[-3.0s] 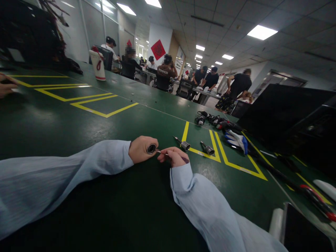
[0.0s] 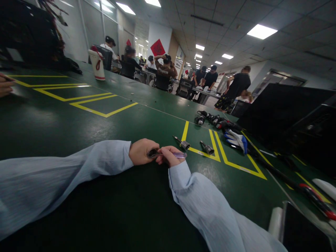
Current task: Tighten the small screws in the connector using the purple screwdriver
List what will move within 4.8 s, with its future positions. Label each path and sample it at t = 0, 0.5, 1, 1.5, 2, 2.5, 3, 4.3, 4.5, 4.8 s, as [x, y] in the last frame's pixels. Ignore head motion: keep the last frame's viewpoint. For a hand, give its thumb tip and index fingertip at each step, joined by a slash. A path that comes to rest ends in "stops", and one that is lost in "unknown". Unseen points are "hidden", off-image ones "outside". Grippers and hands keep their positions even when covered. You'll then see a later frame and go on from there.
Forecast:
cylindrical metal connector: [152, 153] [151, 155] [151, 155] [152, 155] [154, 156] [152, 164] [148, 176] hidden hidden hidden
purple screwdriver: [172, 155] [173, 156] [173, 157] [175, 156] [173, 155] [175, 159] [174, 170] [169, 172] [167, 174] [167, 175]
left hand: [157, 155]/[154, 158] [159, 158]/[156, 161] [159, 159]/[155, 160] [160, 162]/[156, 160] [161, 165]/[159, 163] [161, 171]/[158, 169] [158, 181]/[155, 181] [152, 179]/[151, 185] [151, 183]/[149, 188] [150, 183]/[147, 190]
right hand: [161, 148]/[159, 153] [161, 147]/[158, 154] [162, 147]/[158, 154] [166, 144]/[164, 154] [164, 144]/[162, 156] [161, 149]/[160, 161] [157, 157]/[157, 171] [150, 163]/[152, 176] [149, 165]/[151, 177] [149, 166]/[151, 177]

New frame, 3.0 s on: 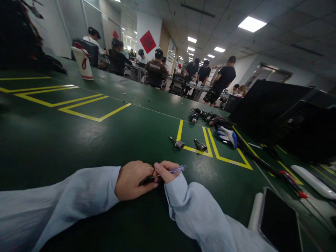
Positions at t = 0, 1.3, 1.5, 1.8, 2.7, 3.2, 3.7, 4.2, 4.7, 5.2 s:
cylindrical metal connector: [147, 180] hidden hidden hidden [135, 191] [135, 175] [137, 179] [136, 177] [136, 176] [135, 178]
purple screwdriver: [170, 173] [166, 175] [164, 177] [164, 178] [159, 178] [158, 184] [157, 182] [158, 182] [158, 179] [157, 186]
left hand: [156, 183]/[153, 183] [151, 183]/[150, 187] [150, 186]/[149, 190] [149, 187]/[147, 192] [146, 202]/[140, 196] [145, 182]/[140, 178] [143, 184]/[140, 185] [146, 184]/[139, 184] [144, 185]/[142, 184] [146, 186]/[139, 185]
right hand: [154, 163]/[155, 175] [148, 168]/[150, 179] [147, 171]/[150, 181] [147, 171]/[149, 181] [147, 166]/[148, 180] [145, 176]/[146, 183] [141, 174]/[144, 184] [142, 174]/[146, 182] [144, 173]/[147, 179] [143, 177]/[144, 185]

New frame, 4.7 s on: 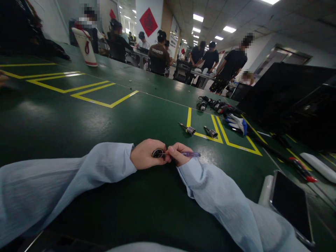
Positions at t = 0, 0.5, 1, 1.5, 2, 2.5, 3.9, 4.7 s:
cylindrical metal connector: [158, 153] [157, 154] [159, 156] [160, 157] [159, 157] [158, 156] [157, 136] [158, 138]
purple screwdriver: [181, 154] [181, 160] [181, 159] [180, 161] [181, 164] [181, 155] [181, 141] [179, 137]
left hand: [166, 160]/[163, 160] [169, 161]/[161, 160] [166, 160]/[161, 161] [165, 161]/[161, 162] [166, 162]/[160, 162] [165, 161]/[164, 162] [167, 142]/[162, 140] [166, 140]/[165, 144]
right hand: [169, 148]/[169, 155] [167, 152]/[168, 159] [166, 151]/[169, 161] [166, 151]/[168, 162] [166, 155]/[167, 165] [167, 147]/[169, 156] [171, 129]/[170, 140] [170, 127]/[170, 136]

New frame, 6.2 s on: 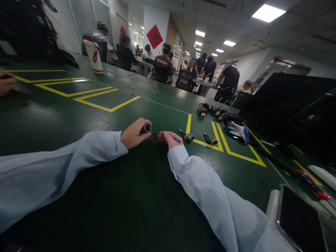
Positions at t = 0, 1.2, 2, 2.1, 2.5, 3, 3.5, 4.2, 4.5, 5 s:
cylindrical metal connector: [146, 128] [139, 136] [141, 140] [141, 140] [143, 142] stops
purple screwdriver: [169, 137] [162, 158] [158, 159] [160, 158] [164, 153] [161, 154] [159, 155] [159, 156] [161, 158] [157, 159]
left hand: [150, 132]/[151, 126] [143, 141]/[144, 132] [144, 145]/[148, 136] [144, 145]/[148, 136] [146, 146]/[148, 137] stops
right hand: [163, 131]/[159, 133] [150, 146]/[149, 162] [144, 150]/[146, 167] [149, 146]/[148, 162] [152, 146]/[148, 150] [149, 147]/[145, 150] [149, 148]/[144, 152] [147, 149]/[144, 152] [148, 146]/[147, 162] [139, 151]/[144, 169]

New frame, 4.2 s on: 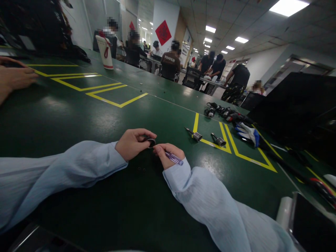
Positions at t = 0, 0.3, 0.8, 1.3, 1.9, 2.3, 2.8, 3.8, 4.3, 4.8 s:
right hand: [156, 147]/[152, 150] [157, 144]/[155, 161] [149, 149]/[152, 168] [158, 146]/[155, 160] [160, 145]/[155, 146] [159, 147]/[152, 147] [158, 148]/[151, 148] [149, 157]/[151, 175] [161, 147]/[155, 153] [159, 146]/[152, 149]

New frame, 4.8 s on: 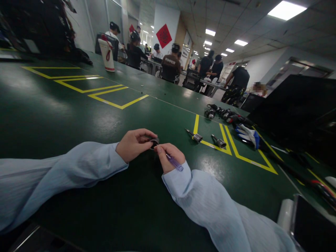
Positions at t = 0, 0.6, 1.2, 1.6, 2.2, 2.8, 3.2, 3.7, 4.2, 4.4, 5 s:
cylindrical metal connector: [153, 143] [154, 144] [154, 143] [154, 143] [155, 143] [144, 124] [149, 109] [155, 123] [150, 148] [150, 150] [150, 152]
purple screwdriver: [169, 157] [168, 158] [167, 159] [167, 158] [165, 161] [161, 161] [160, 160] [177, 152] [174, 156] [170, 162] [174, 157]
left hand: [156, 144]/[157, 138] [156, 145]/[159, 140] [155, 145]/[159, 139] [156, 145]/[159, 139] [153, 145]/[159, 138] [149, 125]/[151, 119] [152, 114]/[154, 108] [158, 130]/[159, 121] [157, 157]/[155, 151] [157, 158]/[153, 155] [156, 159]/[154, 158]
right hand: [159, 148]/[152, 151] [158, 148]/[151, 151] [157, 150]/[150, 153] [157, 149]/[150, 153] [155, 152]/[150, 156] [150, 153]/[146, 158] [148, 154]/[144, 157] [170, 139]/[163, 153] [166, 151]/[162, 152] [161, 157]/[156, 157] [165, 156]/[162, 157]

